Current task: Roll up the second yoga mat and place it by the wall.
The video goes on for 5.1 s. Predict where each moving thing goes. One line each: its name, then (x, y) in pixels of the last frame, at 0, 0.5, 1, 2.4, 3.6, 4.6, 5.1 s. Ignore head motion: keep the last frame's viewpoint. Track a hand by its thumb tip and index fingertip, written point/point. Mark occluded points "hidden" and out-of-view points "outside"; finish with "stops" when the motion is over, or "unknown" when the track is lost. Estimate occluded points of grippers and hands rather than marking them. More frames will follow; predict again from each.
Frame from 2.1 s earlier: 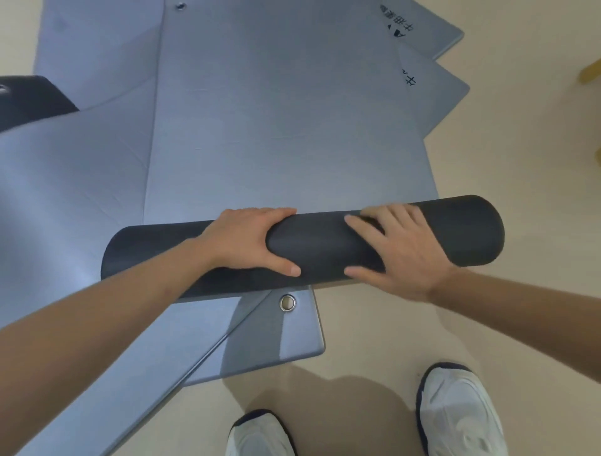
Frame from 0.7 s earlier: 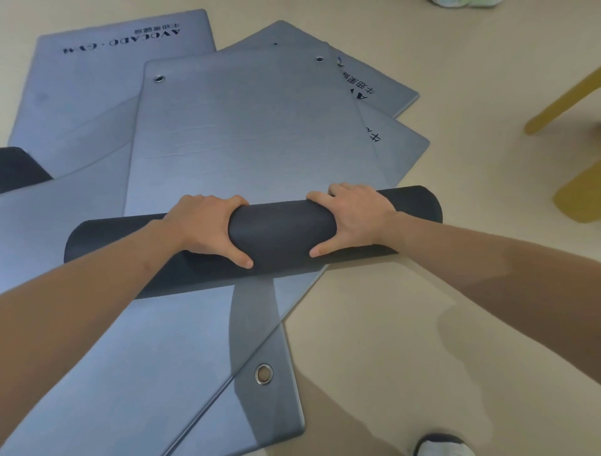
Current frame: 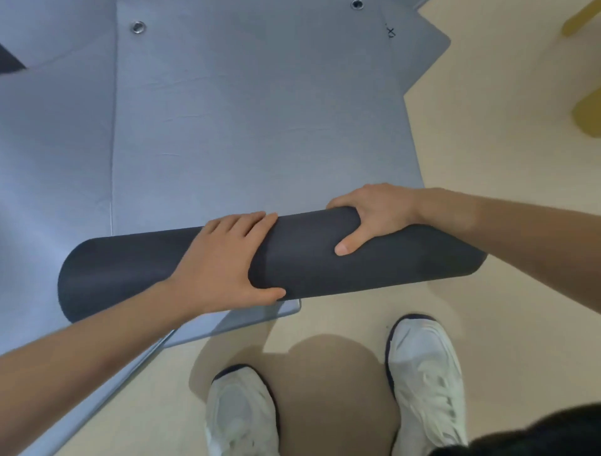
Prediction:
grey-blue yoga mat with black underside: (286, 240) (283, 215) (273, 196) (275, 122) (282, 222) (247, 154) (270, 121)
left hand: (284, 291)/(274, 216) (298, 265)/(272, 199) (287, 175)/(270, 153) (278, 138)/(266, 98) (299, 269)/(281, 186) (297, 196)/(286, 136) (297, 148)/(281, 73)
right hand: (334, 251)/(325, 223) (320, 207)/(327, 182) (316, 227)/(325, 162) (316, 144)/(314, 92) (325, 184)/(330, 175) (311, 142)/(311, 109) (324, 136)/(332, 75)

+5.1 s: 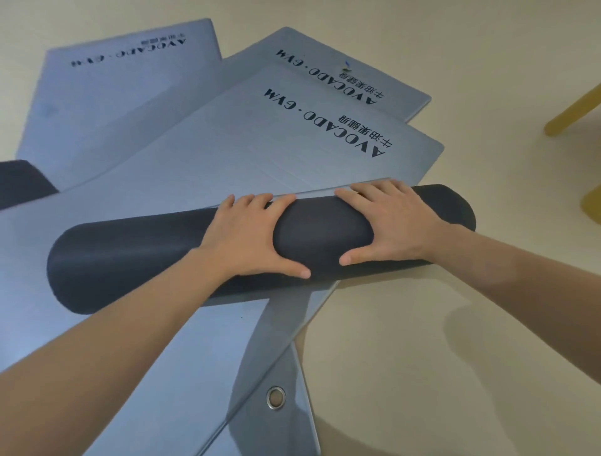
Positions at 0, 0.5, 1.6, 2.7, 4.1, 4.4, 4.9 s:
grey-blue yoga mat with black underside: (282, 243) (269, 251) (241, 308) (261, 243) hidden hidden hidden
left hand: (311, 273)/(292, 196) (313, 250)/(280, 217) (341, 336)/(318, 268) (382, 294)/(371, 247) unknown
right hand: (338, 260)/(340, 194) (334, 254)/(338, 206) (394, 242)/(399, 223) (442, 254)/(458, 209) unknown

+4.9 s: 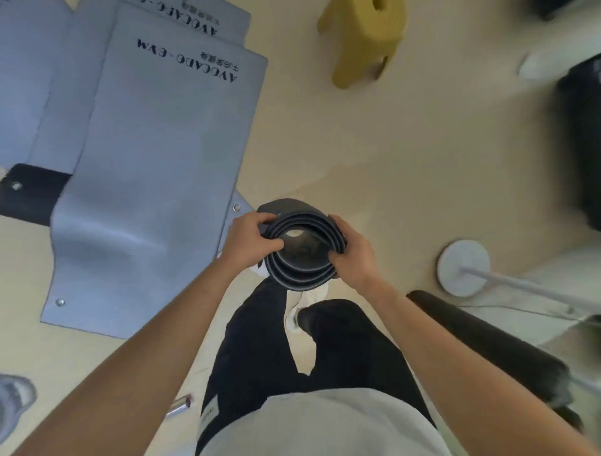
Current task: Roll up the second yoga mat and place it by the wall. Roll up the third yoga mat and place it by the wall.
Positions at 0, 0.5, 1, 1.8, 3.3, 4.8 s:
grey-blue yoga mat with black underside: (299, 244) (429, 372) outside (499, 423) (504, 414) hidden
left hand: (283, 245)/(277, 220) (418, 367)/(420, 334) (500, 448)/(504, 432) (518, 420)/(522, 415) (511, 399)/(510, 393) (296, 221)/(296, 216)
right hand: (337, 256)/(327, 216) (450, 402)/(467, 369) outside (475, 436)/(485, 445) (484, 427)/(473, 423) (385, 212)/(378, 204)

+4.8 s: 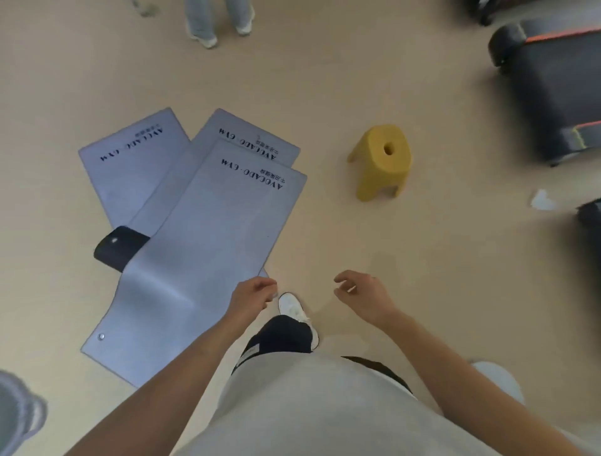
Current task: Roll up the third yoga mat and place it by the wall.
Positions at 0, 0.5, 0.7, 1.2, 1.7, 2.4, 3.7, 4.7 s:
grey-blue yoga mat with black underside: (193, 259) (193, 259) (193, 259) (193, 259) (193, 259) (253, 191) (259, 189) (316, 205)
left hand: (275, 288)/(277, 285) (240, 212)/(243, 212) (247, 182)/(250, 182) (249, 118)/(247, 117) (262, 151)/(260, 157) (272, 157)/(266, 166) (286, 185)/(288, 191) (332, 206)/(345, 212)
right hand: (337, 292)/(335, 286) (294, 179)/(291, 178) (287, 144)/(284, 145) (258, 95)/(258, 97) (265, 136)/(263, 136) (256, 154)/(248, 146) (266, 164)/(263, 161) (316, 183)/(314, 173)

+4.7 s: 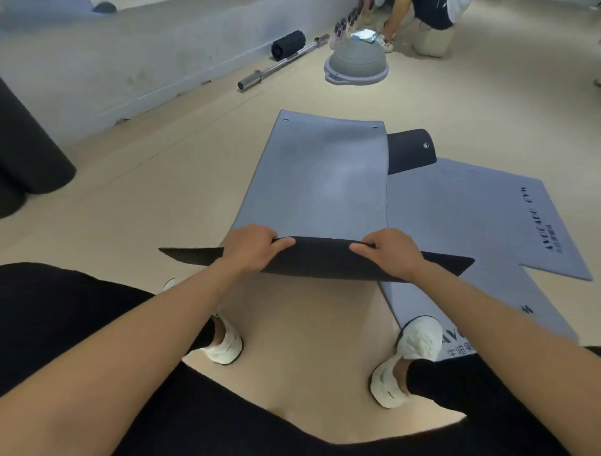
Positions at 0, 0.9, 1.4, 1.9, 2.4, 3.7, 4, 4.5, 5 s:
grey-blue yoga mat with black underside: (315, 193) (316, 239) (317, 245) (315, 248) (314, 247) (321, 218) (320, 210) (322, 203) (322, 198)
left hand: (293, 236)/(265, 253) (298, 299)/(296, 280) (304, 312)/(292, 292) (304, 294)/(281, 291) (302, 304)/(296, 275) (314, 257)/(305, 236) (318, 237)/(309, 227) (313, 242)/(310, 214) (319, 226)/(312, 211)
right hand: (352, 243)/(373, 260) (320, 316)/(334, 288) (322, 314)/(333, 293) (325, 300)/(340, 297) (324, 282)/(337, 285) (334, 239)/(342, 235) (328, 259)/(340, 234) (332, 231)/(337, 222) (330, 234)/(338, 216)

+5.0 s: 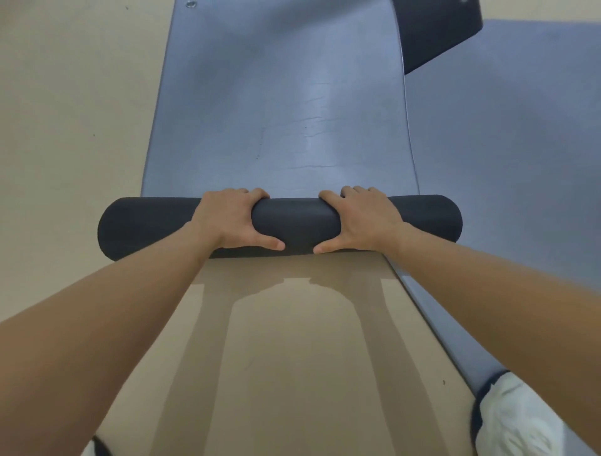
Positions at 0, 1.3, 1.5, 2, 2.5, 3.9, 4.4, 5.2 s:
grey-blue yoga mat with black underside: (282, 174) (282, 313) (275, 309) (269, 283) (270, 250) (280, 368) (272, 365) (270, 305)
left hand: (287, 244)/(269, 202) (301, 414)/(264, 333) (298, 363)/(267, 316) (281, 360)/(255, 311) (300, 301)/(262, 251) outside/(276, 380) (290, 427)/(286, 322) (313, 343)/(279, 291)
right hand: (314, 250)/(323, 200) (338, 358)/(351, 310) (323, 408)/(335, 334) (312, 341)/(326, 283) (314, 285)/(328, 240) outside/(328, 367) (344, 424)/(350, 351) (331, 321)/(335, 269)

